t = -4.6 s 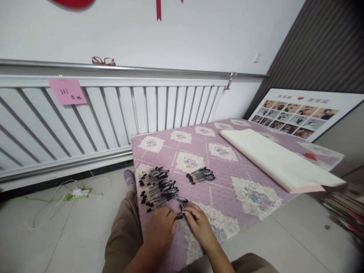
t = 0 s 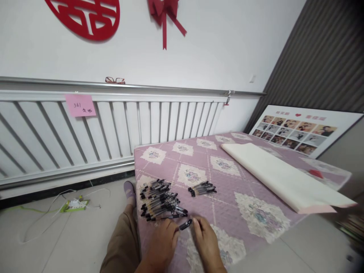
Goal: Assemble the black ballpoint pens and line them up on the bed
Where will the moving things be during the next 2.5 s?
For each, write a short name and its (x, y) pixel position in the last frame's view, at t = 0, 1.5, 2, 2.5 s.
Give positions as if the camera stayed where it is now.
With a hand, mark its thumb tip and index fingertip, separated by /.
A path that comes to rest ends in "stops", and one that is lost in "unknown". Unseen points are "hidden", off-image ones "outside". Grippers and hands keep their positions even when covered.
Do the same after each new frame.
right hand: (195, 219)/(192, 221) (193, 223)/(194, 234) (186, 226)/(192, 240) (188, 230)/(186, 231)

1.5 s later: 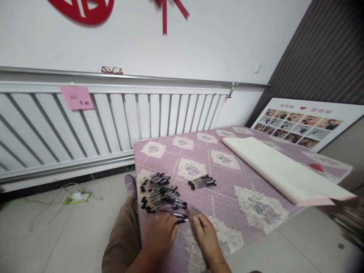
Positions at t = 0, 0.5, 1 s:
right hand: (193, 215)/(194, 226) (186, 218)/(192, 231) (188, 221)/(186, 223)

